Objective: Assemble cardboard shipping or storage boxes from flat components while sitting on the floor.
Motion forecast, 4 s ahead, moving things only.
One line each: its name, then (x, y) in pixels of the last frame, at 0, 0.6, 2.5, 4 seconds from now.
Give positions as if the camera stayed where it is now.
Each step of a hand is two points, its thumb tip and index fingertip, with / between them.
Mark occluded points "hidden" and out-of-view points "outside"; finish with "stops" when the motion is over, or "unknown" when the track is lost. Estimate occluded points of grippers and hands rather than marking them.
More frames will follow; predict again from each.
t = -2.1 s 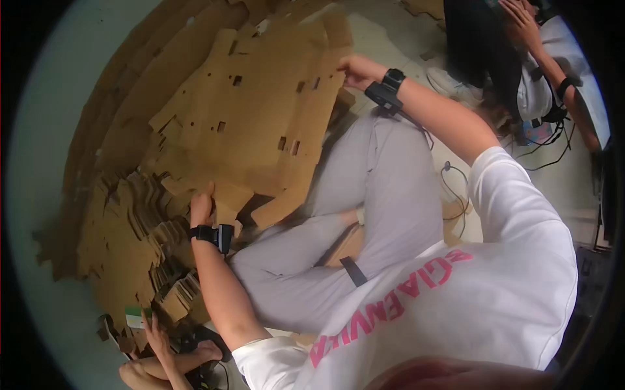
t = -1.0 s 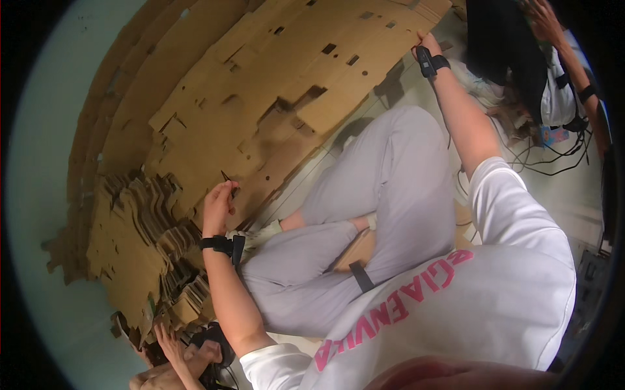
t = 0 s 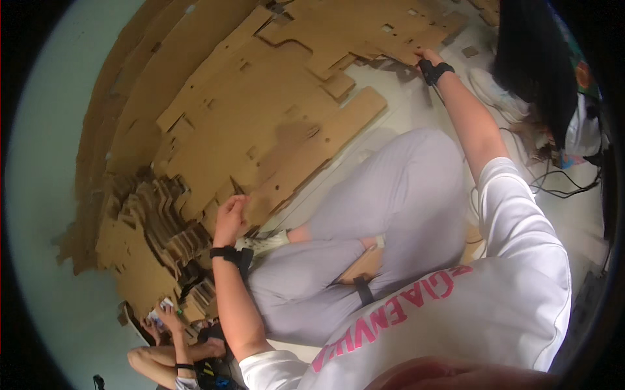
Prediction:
flat die-cut cardboard box blank: (356, 21) outside (413, 72) (413, 72)
left hand: (240, 196)/(248, 200) (245, 189)/(251, 186) (244, 197)/(253, 189) (199, 195)/(201, 187)
right hand: (414, 47)/(409, 51) (438, 24)/(435, 29) (251, 200)/(240, 193) (307, 190)/(288, 187)

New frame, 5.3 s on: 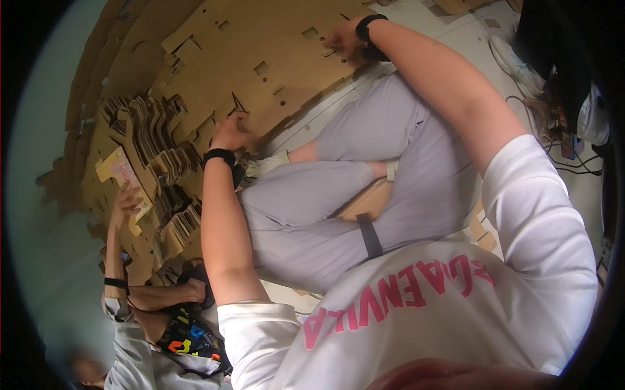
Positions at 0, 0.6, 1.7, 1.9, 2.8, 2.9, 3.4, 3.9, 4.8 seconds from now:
bundle of printed cardboard box blanks: hidden hidden hidden hidden (134, 186) (134, 186) (136, 182) (130, 168) (107, 174)
left hand: (254, 137)/(244, 116) (255, 132)/(245, 115) (257, 142)/(247, 112) (256, 140)/(246, 112) (189, 127)/(167, 127) (190, 137)/(164, 144) (169, 155)/(152, 167) (179, 162)/(158, 169) (79, 189)/(73, 191)
right hand: (350, 55)/(330, 49) (341, 57)/(333, 51) (343, 70)/(330, 57) (341, 70)/(326, 56) (338, 63)/(337, 54) (334, 65)/(330, 55) (335, 59)/(333, 53) (332, 64)/(331, 58) (288, 78)/(284, 69)

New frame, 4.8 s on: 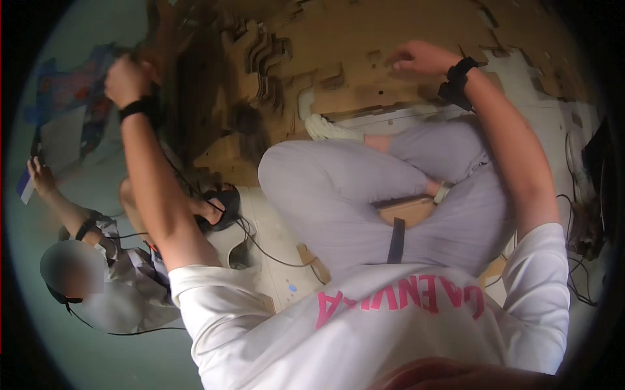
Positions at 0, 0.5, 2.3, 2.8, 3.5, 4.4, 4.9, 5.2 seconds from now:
bundle of printed cardboard box blanks: (176, 63) (266, 90) outside outside outside (372, 4) (372, 18) (366, 14)
left hand: (141, 63)/(131, 63) (399, 50)/(385, 45) (377, 39)/(381, 29) (371, 45)/(368, 36) (363, 54)/(370, 47) (372, 54)/(379, 52) (344, 23)/(339, 27) (312, 88)/(305, 63)
right hand: (398, 68)/(395, 58) (362, 110)/(341, 93) unknown

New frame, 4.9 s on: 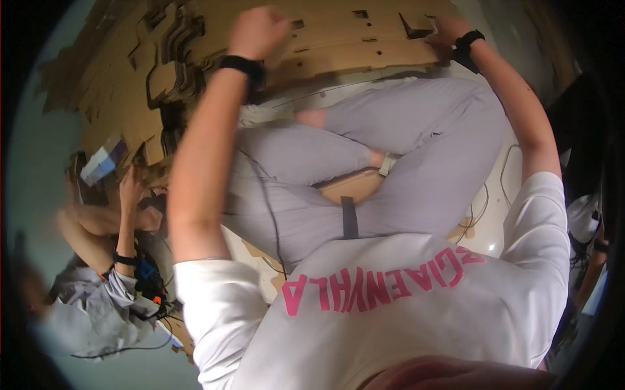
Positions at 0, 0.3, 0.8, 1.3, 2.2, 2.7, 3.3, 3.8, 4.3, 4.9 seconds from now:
bundle of printed cardboard box blanks: (322, 18) (316, 17) (320, 26) (327, 24) (324, 20) (323, 3) (322, 6) (315, 6) outside (331, 3)
left hand: (294, 28)/(287, 31) (259, 93)/(250, 67) (262, 91)/(259, 69) (272, 92)/(267, 65) (276, 92)/(268, 69) (279, 93)/(269, 66) (274, 92)/(272, 60) (250, 63)/(262, 53) (253, 69)/(248, 60) (256, 64)/(252, 44)
right hand: (425, 38)/(433, 27) (432, 71)/(409, 36) (422, 62)/(414, 35) (426, 64)/(419, 37) (432, 59)/(421, 30) (435, 59)/(420, 26) (348, 1)/outside (383, 38)/(376, 11) (405, 13)/(406, 10) (415, 36)/(416, 27)

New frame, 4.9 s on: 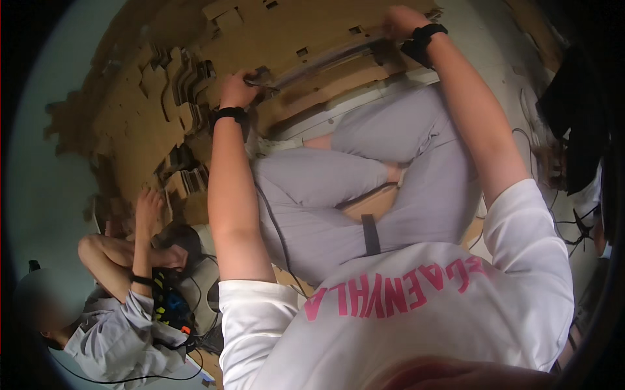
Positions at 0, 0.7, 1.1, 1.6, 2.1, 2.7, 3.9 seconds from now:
bundle of printed cardboard box blanks: (312, 21) (321, 35) (323, 33) (322, 39) (321, 39) (314, 24) (310, 29)
left hand: (256, 87)/(250, 70) (300, 90)/(283, 84) (309, 98)/(291, 99) (308, 112)/(291, 95) (296, 109)/(300, 87) (304, 101)/(294, 91) (280, 115)/(274, 97)
right hand: (393, 36)/(392, 29) (392, 2)/outside (372, 9)/outside (390, 39)/(398, 41) (386, 54)/(398, 52) (391, 46)/(399, 45) outside

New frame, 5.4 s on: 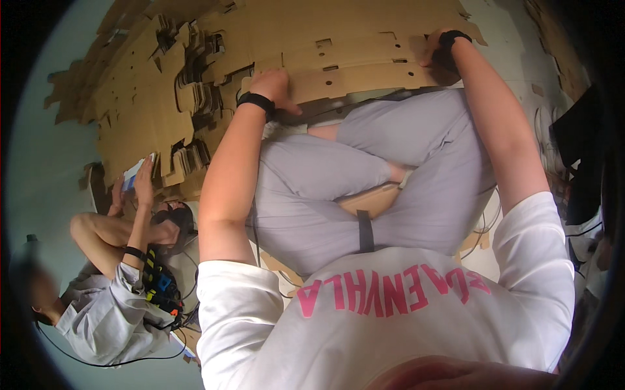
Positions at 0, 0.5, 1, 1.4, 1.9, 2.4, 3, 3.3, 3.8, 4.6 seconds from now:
bundle of printed cardboard box blanks: (347, 24) (343, 23) (344, 12) (346, 12) (332, 2) (338, 8) (338, 6) (337, 12) (335, 19) (334, 26)
left hand: (295, 113)/(281, 81) (293, 117)/(282, 87) (300, 114)/(285, 85) (301, 114)/(284, 82) (301, 112)/(285, 84) (302, 106)/(284, 77) (294, 101)/(284, 77) (296, 104)/(283, 75) (299, 104)/(282, 75) (308, 102)/(283, 76)
right hand: (425, 64)/(436, 54) (429, 48)/(436, 31) (434, 56)/(444, 42) (435, 60)/(446, 51) (429, 32)/(439, 23) (424, 61)/(424, 39) (435, 50)/(426, 33) (433, 63)/(427, 41) (432, 66)/(425, 43) (429, 65)/(421, 41)

